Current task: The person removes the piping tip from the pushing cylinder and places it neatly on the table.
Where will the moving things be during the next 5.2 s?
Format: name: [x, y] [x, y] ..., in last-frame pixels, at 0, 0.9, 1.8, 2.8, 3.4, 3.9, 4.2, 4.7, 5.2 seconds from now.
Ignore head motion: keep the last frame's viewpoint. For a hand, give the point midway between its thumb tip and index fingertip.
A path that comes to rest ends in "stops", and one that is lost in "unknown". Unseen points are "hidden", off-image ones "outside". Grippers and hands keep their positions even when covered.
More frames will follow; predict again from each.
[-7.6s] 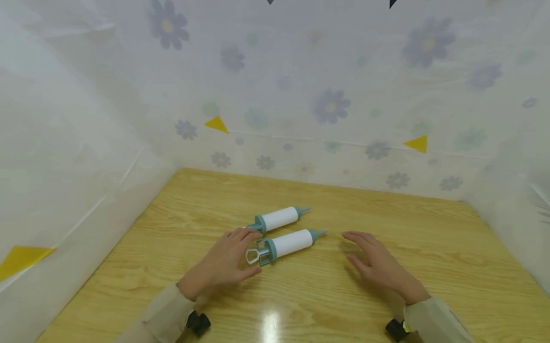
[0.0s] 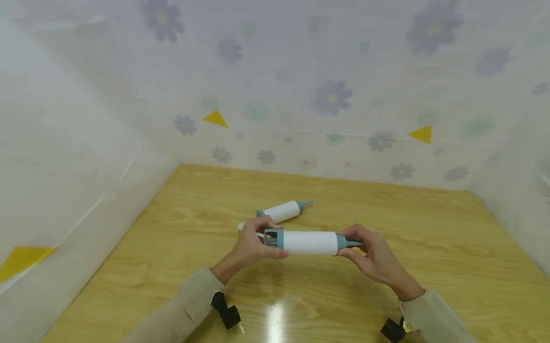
right hand: [340, 246] [338, 239] [340, 241] [340, 241] [341, 241] [343, 235] [342, 240] [344, 236] [343, 242]

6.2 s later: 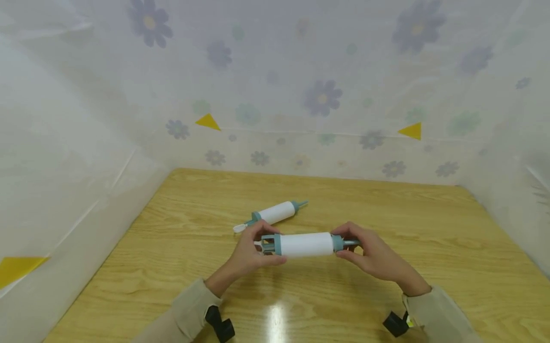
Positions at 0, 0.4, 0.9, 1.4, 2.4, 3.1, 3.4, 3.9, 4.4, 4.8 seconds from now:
long teal piping tip: [351, 243] [349, 242] [350, 242] [352, 240] stops
teal screw ring: [338, 243] [336, 242] [337, 242] [340, 238] [348, 231] [347, 232] [348, 234] stops
right hand: [336, 245] [336, 240] [337, 244] [340, 240] [351, 233] [351, 233] stops

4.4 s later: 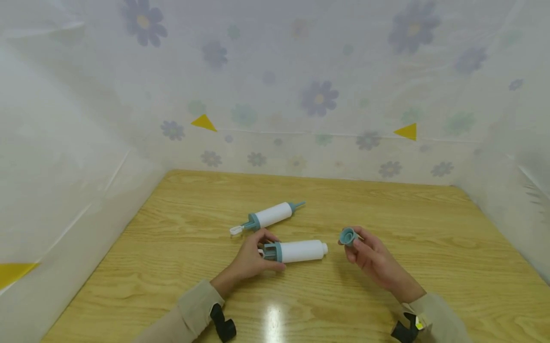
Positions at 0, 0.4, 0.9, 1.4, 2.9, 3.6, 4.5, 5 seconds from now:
long teal piping tip: [348, 236] [348, 237] [344, 241] [333, 247] [326, 250] stops
teal screw ring: [347, 236] [347, 237] [343, 241] [332, 247] [321, 249] stops
left hand: [284, 254] [285, 254] [289, 241] [311, 245] [324, 251] stops
right hand: [351, 237] [351, 238] [347, 241] [335, 248] [326, 249] [346, 255] [340, 254] [337, 256]

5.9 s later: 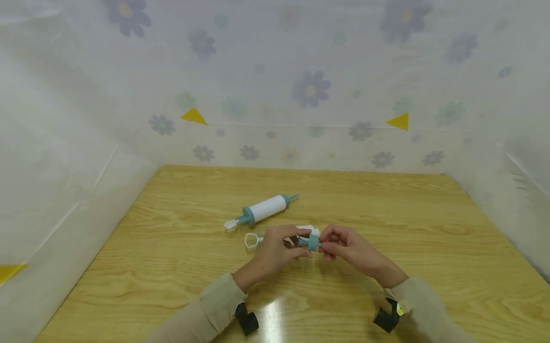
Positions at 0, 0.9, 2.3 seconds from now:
long teal piping tip: [305, 242] [307, 242] [330, 227]
teal screw ring: [314, 242] [317, 240] [354, 226]
left hand: [315, 244] [312, 239] [330, 229]
right hand: [324, 245] [320, 244] [358, 226]

